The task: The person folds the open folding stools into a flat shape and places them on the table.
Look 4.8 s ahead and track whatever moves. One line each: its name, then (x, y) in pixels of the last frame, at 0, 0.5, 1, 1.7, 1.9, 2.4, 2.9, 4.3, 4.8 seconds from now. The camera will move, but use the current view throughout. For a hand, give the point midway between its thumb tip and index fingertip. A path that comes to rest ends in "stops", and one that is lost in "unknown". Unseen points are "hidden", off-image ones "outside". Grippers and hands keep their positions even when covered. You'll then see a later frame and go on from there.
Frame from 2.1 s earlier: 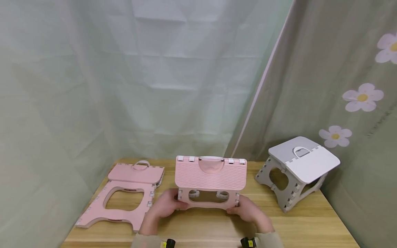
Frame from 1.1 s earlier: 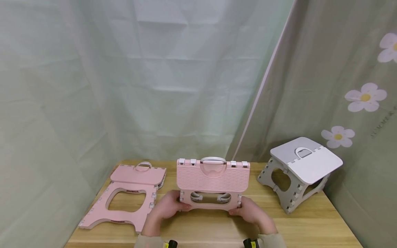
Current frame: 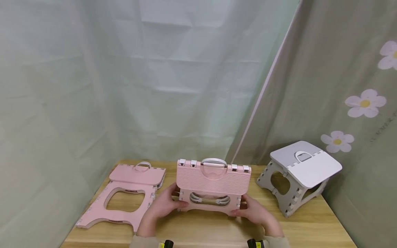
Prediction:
pink and white folding stool: (212, 187) (212, 188) (212, 189) (212, 188) (212, 188) (212, 189) (211, 191) (193, 196) (192, 198)
left hand: (179, 196) (180, 199) (181, 198) (181, 199) (180, 199) (181, 199) (180, 200) (162, 213) (162, 216)
right hand: (226, 205) (225, 207) (223, 209) (220, 209) (220, 208) (221, 208) (220, 207) (204, 219) (202, 219)

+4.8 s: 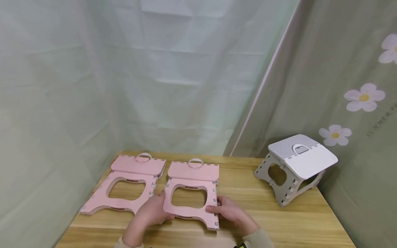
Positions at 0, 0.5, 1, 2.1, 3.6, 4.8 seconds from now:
gray and white folding stool: (296, 167) (296, 167) (296, 167) (296, 167) (296, 168) (282, 170)
left hand: (162, 204) (164, 205) (165, 206) (168, 199) (185, 181) (186, 180)
right hand: (201, 207) (199, 206) (199, 204) (218, 193) (288, 185) (257, 186)

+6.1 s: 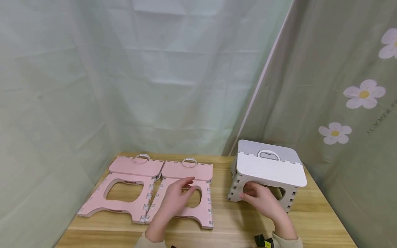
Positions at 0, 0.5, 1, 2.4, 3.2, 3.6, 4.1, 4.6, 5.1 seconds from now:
gray and white folding stool: (267, 174) (267, 174) (267, 174) (260, 176) stops
left hand: (188, 183) (196, 184) (207, 184) (218, 189) (225, 195) (226, 198) stops
right hand: (236, 192) (261, 209) (284, 202) (271, 195) (266, 202) stops

